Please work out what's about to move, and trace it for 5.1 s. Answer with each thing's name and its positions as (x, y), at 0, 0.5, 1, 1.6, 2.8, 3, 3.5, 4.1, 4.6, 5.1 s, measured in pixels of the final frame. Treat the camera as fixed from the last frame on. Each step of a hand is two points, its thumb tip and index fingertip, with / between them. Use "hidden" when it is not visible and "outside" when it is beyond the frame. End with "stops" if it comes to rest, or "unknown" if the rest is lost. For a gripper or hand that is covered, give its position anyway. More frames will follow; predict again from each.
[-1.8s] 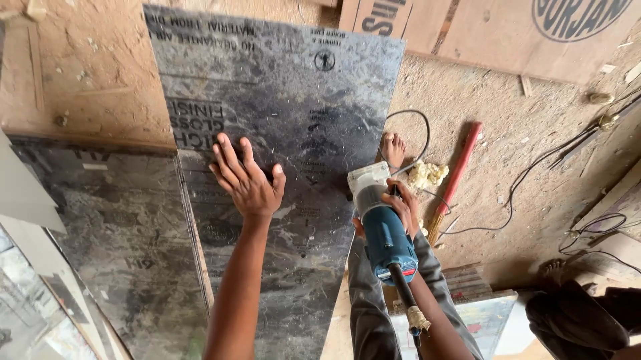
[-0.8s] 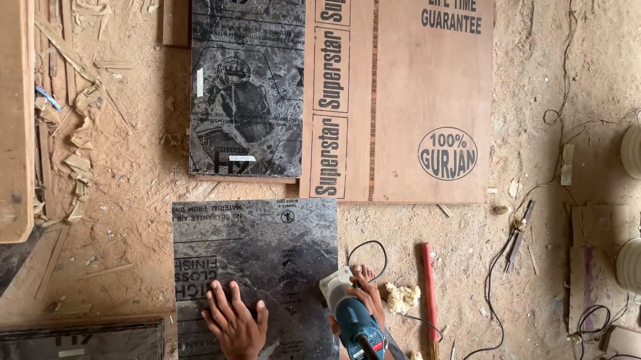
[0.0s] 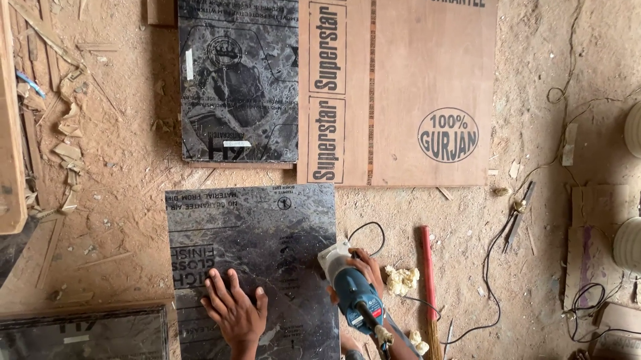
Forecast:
blue corded trim router: (353, 286) (353, 275) (355, 260) (355, 216) (368, 190) (367, 187) (394, 199) (420, 330) outside outside
left hand: (256, 287)/(228, 270) (257, 287)/(228, 269) (257, 287)/(229, 270) (257, 287)/(229, 270) (264, 288)/(238, 272) (264, 289)/(238, 273) (303, 286)/(286, 276) outside outside outside
right hand: (325, 289)/(349, 259) (322, 277)/(348, 245) (324, 260)/(346, 234) (324, 222)/(348, 192) (338, 200)/(352, 179) (332, 195)/(339, 184) (365, 205)/(368, 196) (399, 333)/(410, 309) outside outside

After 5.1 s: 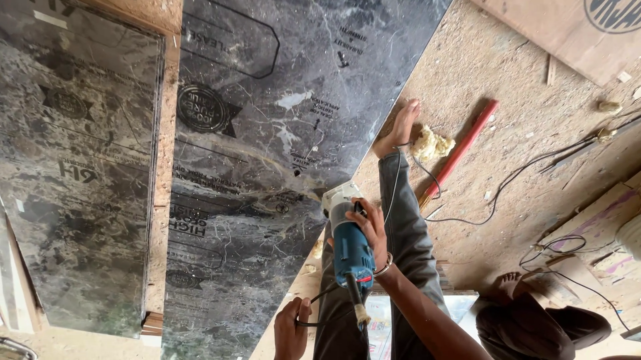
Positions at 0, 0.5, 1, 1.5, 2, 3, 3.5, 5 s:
blue corded trim router: (350, 240) (346, 244) (375, 200) (402, 157) (477, 51) outside outside outside
left hand: (305, 299)/(305, 314) (307, 296)/(308, 311) (323, 284)/(324, 300) (341, 256)/(342, 271) (381, 197)/(380, 211) outside outside outside
right hand: (330, 238)/(348, 211) (327, 241)/(341, 216) (348, 196)/(376, 168) (372, 154)/(408, 122) (427, 48)/(485, 3) outside outside outside

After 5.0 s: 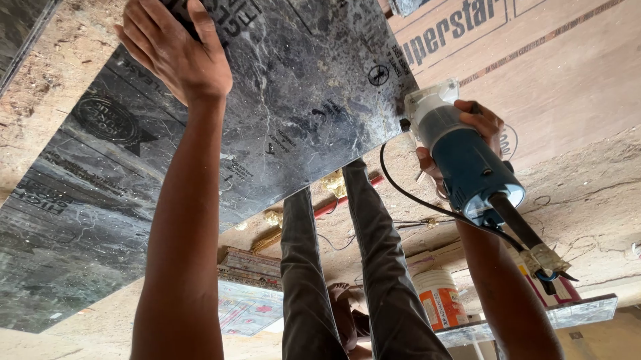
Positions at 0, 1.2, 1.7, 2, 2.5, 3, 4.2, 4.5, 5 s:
blue corded trim router: (463, 158) (462, 154) (460, 148) (460, 146) (457, 140) (456, 136) (455, 124) (456, 122) (455, 117)
right hand: (411, 149)/(460, 120) (413, 147)/(459, 111) (411, 146)/(456, 111) (409, 141)/(457, 107) (406, 139)/(453, 102) (405, 133)/(451, 97) (402, 125)/(450, 85) (400, 123)/(450, 84) (397, 120)/(446, 80)

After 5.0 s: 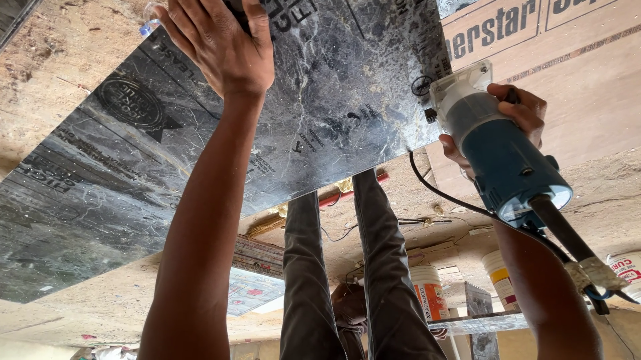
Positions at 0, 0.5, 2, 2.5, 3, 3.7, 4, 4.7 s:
blue corded trim router: (498, 146) (497, 141) (497, 118) (497, 107) (499, 96) (501, 78) (501, 70) (502, 46)
right hand: (434, 139)/(498, 111) (433, 131)/(498, 105) (431, 109)/(495, 75) (429, 100)/(495, 64) (437, 84)/(486, 65) (432, 69)/(488, 39) (430, 61)/(490, 27) (418, 43)/outside

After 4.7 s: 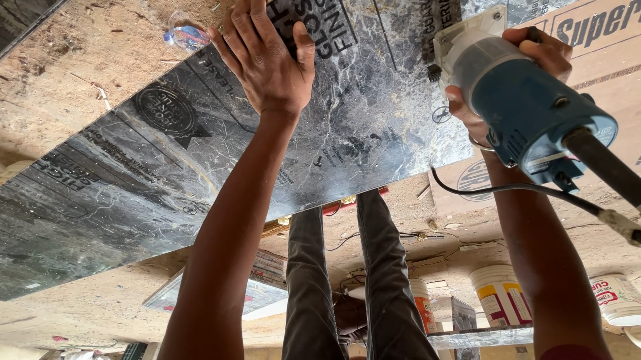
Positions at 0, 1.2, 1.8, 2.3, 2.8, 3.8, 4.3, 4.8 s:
blue corded trim router: (522, 98) (540, 58) (549, 32) (554, 7) outside outside outside (539, 72)
right hand: (445, 86)/(516, 56) (492, 31)/(455, 59) (469, 18)/(486, 24) outside/(459, 15) outside outside outside unknown

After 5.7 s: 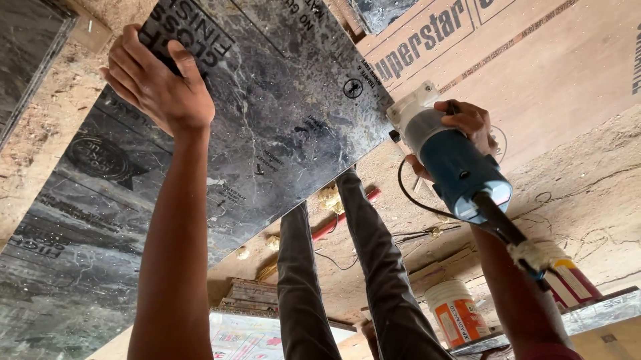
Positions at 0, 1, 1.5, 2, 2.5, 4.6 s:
blue corded trim router: (447, 155) (442, 148) (395, 67) outside outside hidden
left hand: (173, 47)/(137, 27) (169, 42)/(136, 24) (167, 35)/(139, 24) (170, 33)/(136, 21) (170, 27)/(140, 20) (186, 28)/(148, 14)
right hand: (407, 150)/(445, 120) (391, 146)/(428, 107) (343, 80)/(375, 16) outside outside unknown

